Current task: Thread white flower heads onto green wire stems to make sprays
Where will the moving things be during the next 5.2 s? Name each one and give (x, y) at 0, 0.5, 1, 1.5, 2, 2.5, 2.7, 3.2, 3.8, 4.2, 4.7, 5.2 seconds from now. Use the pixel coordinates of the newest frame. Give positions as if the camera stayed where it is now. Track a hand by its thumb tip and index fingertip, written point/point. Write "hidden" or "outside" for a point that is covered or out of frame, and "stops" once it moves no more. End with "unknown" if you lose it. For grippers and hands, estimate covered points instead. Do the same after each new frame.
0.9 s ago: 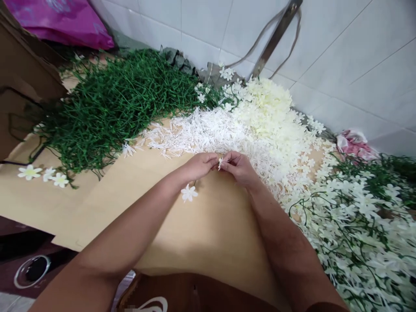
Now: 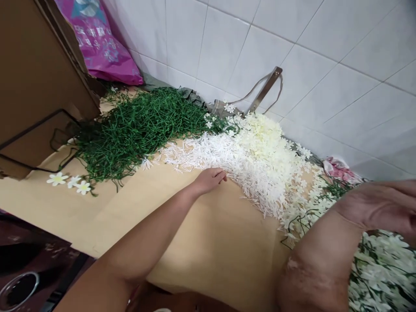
green wire stem: hidden hidden (213, 160) (219, 175) (216, 181) (216, 184) (221, 183) (220, 187) (213, 183) stops
left hand: (225, 173)/(225, 182) (225, 175)/(225, 184) (216, 153)/(219, 158) (224, 161)/(219, 166) (226, 165)/(224, 165) (227, 168)/(222, 171) (227, 168)/(223, 171) (231, 174)/(223, 180) (228, 174)/(225, 173) (227, 174)/(227, 176) (228, 174)/(227, 176) (230, 175)/(228, 170)

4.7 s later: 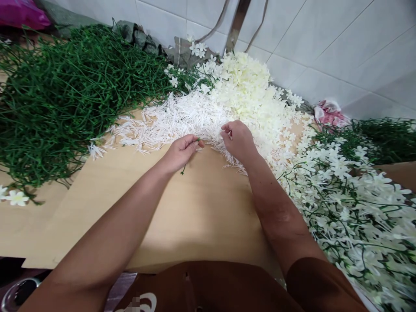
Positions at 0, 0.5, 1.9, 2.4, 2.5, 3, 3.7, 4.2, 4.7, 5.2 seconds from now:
green wire stem: (187, 161) (186, 160) (184, 167) (184, 168) (184, 169) (179, 166) (179, 163) (179, 163) (181, 166) (180, 167)
white flower head: hidden (209, 140) (204, 138) (202, 143) (202, 144) (199, 145) (200, 145) (199, 144) (204, 143) (204, 143)
right hand: (222, 132)/(219, 132) (210, 139)/(211, 142) (211, 135)/(209, 136) (205, 141)/(206, 144) (205, 141)/(205, 144) (198, 145)/(203, 146) (204, 141)/(206, 144) (196, 143)/(202, 145) (203, 139)/(208, 142) (203, 140)/(206, 141)

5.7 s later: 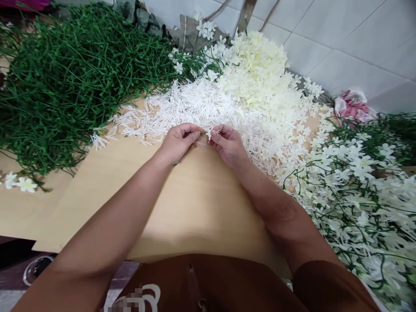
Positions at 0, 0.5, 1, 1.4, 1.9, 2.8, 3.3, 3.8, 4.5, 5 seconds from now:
green wire stem: (184, 154) (184, 156) (180, 157) (181, 157) (185, 156) (183, 161) (184, 157) (184, 156) (183, 160) (193, 131)
white flower head: (209, 134) (207, 135) (206, 136) (206, 136) (204, 137) (203, 147) (202, 142) (205, 141) (204, 147) (221, 136)
left hand: (205, 133)/(203, 134) (208, 134)/(201, 134) (212, 136)/(202, 130) (212, 137)/(204, 131) (208, 137)/(199, 129) (214, 148)/(205, 139) (211, 145)/(205, 135) (213, 141)/(203, 133) (209, 147)/(204, 140) (192, 119)/(197, 122)
right hand: (210, 131)/(212, 133) (208, 133)/(211, 134) (207, 134)/(210, 134) (205, 136)/(210, 135) (204, 136)/(211, 137) (201, 153)/(208, 147) (202, 147)/(207, 142) (203, 143)/(208, 141) (198, 150)/(206, 146) (221, 130)/(229, 131)

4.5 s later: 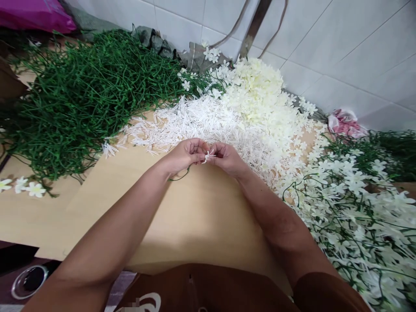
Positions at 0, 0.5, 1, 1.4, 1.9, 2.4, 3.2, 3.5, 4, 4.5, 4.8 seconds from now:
green wire stem: (188, 170) (199, 143) (201, 154) (206, 162) (203, 166) (191, 165) (189, 171) stops
white flower head: (208, 158) (224, 149) (223, 155) (188, 181) (180, 180) (176, 183) (175, 186) (175, 185) stops
white flower head: hidden hidden hidden hidden hidden (225, 142) (211, 148) (211, 146) stops
left hand: (213, 159)/(208, 151) (200, 134)/(203, 135) (206, 138)/(206, 147) (212, 147)/(205, 153) (215, 153)/(206, 147) (215, 146)/(211, 144) (211, 149)/(206, 151) stops
right hand: (203, 161)/(209, 157) (225, 144)/(231, 144) (224, 140)/(228, 139) (237, 134)/(239, 135) (243, 129)/(245, 127) (224, 143)/(231, 145) (214, 150)/(214, 148) (215, 143)/(214, 143) (218, 141)/(214, 143) (211, 146)/(211, 146) (208, 148)/(213, 147)

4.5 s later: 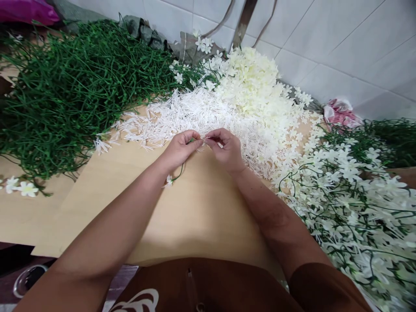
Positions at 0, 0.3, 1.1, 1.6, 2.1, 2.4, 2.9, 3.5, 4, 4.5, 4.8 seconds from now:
white flower head: (203, 141) (203, 139) (217, 136) (208, 141) (203, 142) stops
right hand: (206, 139)/(206, 139) (202, 141)/(208, 140) (217, 137)/(221, 136) (211, 142)/(215, 140) (201, 144)/(208, 142) (204, 140)/(209, 140) (204, 137)/(210, 140) (207, 142)/(211, 144) (205, 142)/(209, 144) (203, 143)/(208, 145) (202, 142)/(211, 142)

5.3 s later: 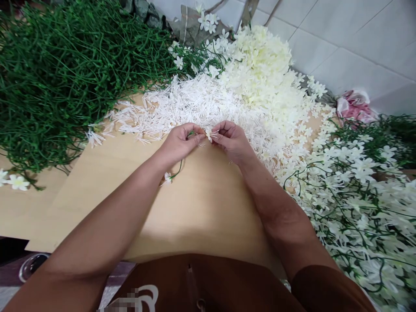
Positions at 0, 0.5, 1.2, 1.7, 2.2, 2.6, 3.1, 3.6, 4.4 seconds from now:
white flower head: (168, 178) (167, 177) (170, 178) (161, 178) (162, 179) (161, 178) (156, 181) (166, 181) (164, 171)
left hand: (207, 137)/(203, 137) (206, 136)/(202, 134) (201, 134)/(201, 134) (209, 131)/(201, 139) (208, 135)/(200, 132) (207, 137)/(198, 134) (206, 138)/(193, 139) (205, 135)/(200, 134) (206, 137)/(204, 142)
right hand: (210, 135)/(214, 132) (203, 135)/(209, 135) (196, 140)/(211, 135) (210, 131)/(212, 133) (205, 135)/(209, 136) (200, 136)/(208, 136) (200, 136)/(207, 139) (203, 133)/(211, 135) (207, 132)/(211, 132)

